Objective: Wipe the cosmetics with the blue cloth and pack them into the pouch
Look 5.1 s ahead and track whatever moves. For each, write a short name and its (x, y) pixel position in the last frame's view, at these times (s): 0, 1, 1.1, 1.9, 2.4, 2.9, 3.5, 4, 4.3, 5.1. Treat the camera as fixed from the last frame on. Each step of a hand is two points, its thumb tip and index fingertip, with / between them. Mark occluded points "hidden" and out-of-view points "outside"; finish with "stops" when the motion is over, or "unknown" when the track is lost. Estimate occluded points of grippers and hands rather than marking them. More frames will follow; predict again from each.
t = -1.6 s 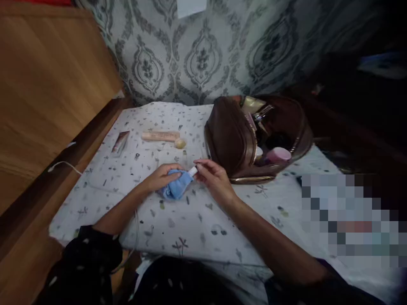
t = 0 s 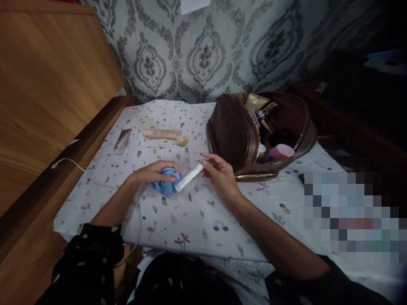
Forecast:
blue cloth: (165, 182) (170, 181) (169, 181) (187, 181) (173, 189) (172, 185) (177, 179) (179, 181) stops
slim white cosmetic tube: (189, 177) (185, 180) (184, 180) (190, 178) (194, 176) (204, 175) (297, 113) (267, 119) (264, 122) (261, 120)
left hand: (178, 181)/(179, 177) (175, 182)/(186, 184) (172, 184)/(184, 186) (182, 186)/(197, 188) (175, 193)/(186, 196) (176, 179)/(180, 179) (182, 171)/(182, 168) (183, 173)/(184, 170) stops
right hand: (201, 161)/(201, 157) (194, 164)/(196, 170) (194, 164)/(196, 170) (193, 164)/(201, 175) (201, 160)/(204, 167) (224, 175)/(226, 172) (352, 98)/(347, 93) (287, 106)/(279, 102) (279, 105)/(273, 107) (279, 103)/(269, 106)

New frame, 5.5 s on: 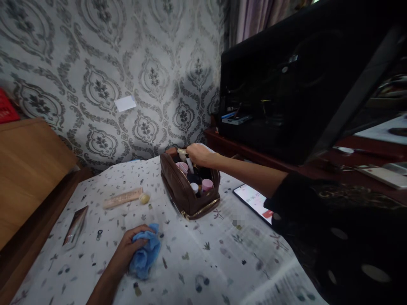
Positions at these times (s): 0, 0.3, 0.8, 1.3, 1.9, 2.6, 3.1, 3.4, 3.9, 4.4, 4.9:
blue cloth: (145, 252) (145, 251) (143, 246) (138, 202) (147, 226) (150, 236) (148, 238) stops
small yellow jar: (144, 198) (144, 198) (144, 198) (144, 198) (157, 211) (164, 218) (165, 214) (166, 216) (163, 217) stops
left hand: (149, 238)/(152, 234) (150, 239)/(151, 233) (148, 231)/(147, 224) (140, 200)/(145, 192) (153, 206)/(155, 206) (160, 228)/(157, 224) (158, 225)/(152, 224) (157, 225)/(159, 213) (155, 225)/(157, 216) stops
right hand: (191, 154)/(190, 156) (179, 158)/(178, 163) (150, 228)/(153, 235) (156, 222)/(159, 229) (158, 223)/(157, 208) (155, 230)/(159, 220) (155, 227)/(161, 216) (156, 230)/(159, 216) (154, 230)/(159, 221) (154, 232)/(157, 222) (154, 227)/(156, 224)

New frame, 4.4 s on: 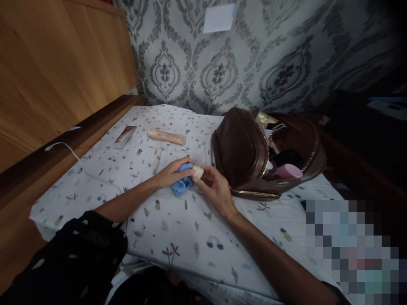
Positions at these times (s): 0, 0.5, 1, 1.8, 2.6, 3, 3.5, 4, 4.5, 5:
left hand: (196, 170)/(195, 170) (196, 170)/(197, 169) (197, 172)/(198, 166) (198, 177)/(201, 164) (196, 168)/(194, 167) (189, 158)/(198, 162) (195, 169)/(200, 166) (189, 159)/(194, 160) (196, 171)/(198, 170) (192, 164)/(192, 167)
right hand: (192, 177)/(196, 171) (195, 174)/(194, 173) (196, 173)/(200, 164) (197, 171)/(195, 176) (191, 177)/(199, 167) (198, 172)/(198, 168) (196, 173)/(198, 166) (188, 181)/(196, 174) (188, 182)/(195, 169) (186, 183)/(192, 175)

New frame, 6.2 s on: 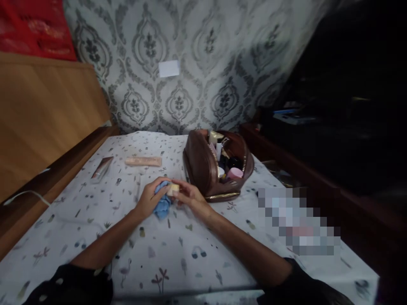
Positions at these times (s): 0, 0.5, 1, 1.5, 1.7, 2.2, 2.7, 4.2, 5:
blue cloth: (162, 202) (190, 187) (217, 172) (212, 175) (212, 175) (212, 175) (213, 175) (217, 172) (217, 177)
small yellow jar: (173, 190) (219, 175) (252, 145) (253, 140) (227, 131) (205, 136) hidden (224, 157) (217, 163)
left hand: (169, 185)/(171, 183) (196, 171)/(199, 168) (209, 177)/(227, 170) (209, 179)/(224, 173) (209, 178)/(224, 172) (206, 179)/(222, 174) (209, 177)/(224, 172) (213, 179)/(225, 170) (209, 183)/(228, 173)
right hand: (171, 193)/(170, 181) (217, 185)/(213, 166) (248, 150)/(246, 142) (248, 141)/(246, 136) (227, 136)/(225, 129) (208, 140)/(204, 138) unknown

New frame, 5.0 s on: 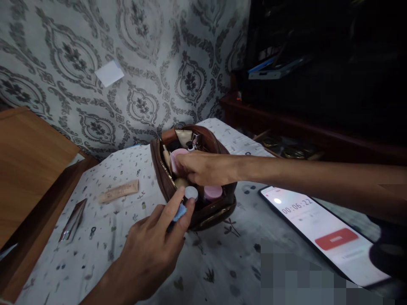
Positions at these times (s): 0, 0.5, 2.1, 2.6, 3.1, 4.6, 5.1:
blue cloth: (179, 213) (166, 252) (182, 256) (185, 261) (183, 261) (166, 252) (164, 251)
small yellow jar: (181, 182) hidden hidden hidden hidden (201, 191) hidden
left hand: (170, 225)/(192, 201) (160, 269)/(179, 247) (172, 273)/(190, 258) (174, 278)/(193, 266) (170, 277)/(191, 267) (164, 270)/(172, 260) (161, 269)/(168, 255)
right hand: (192, 179)/(186, 181) (187, 175)/(175, 173) (191, 183)/(185, 188) unknown

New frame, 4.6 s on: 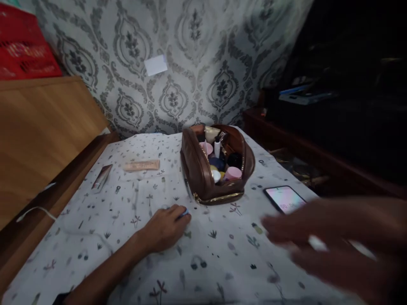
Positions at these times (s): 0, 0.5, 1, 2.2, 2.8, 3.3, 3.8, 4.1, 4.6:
blue cloth: (181, 214) (178, 214) (149, 195) hidden (123, 202) (157, 204) (152, 211) (152, 211) (165, 206)
shiny brown cosmetic tube: (102, 178) (102, 178) (102, 178) (145, 190) (152, 194) (145, 189) (143, 193) stops
white charging cable: (61, 227) (61, 227) (61, 227) (61, 227) (61, 227) (61, 227) (45, 286) (13, 304) outside
left hand: (182, 222)/(188, 218) (177, 223)/(183, 216) (144, 185)/(150, 178) unknown

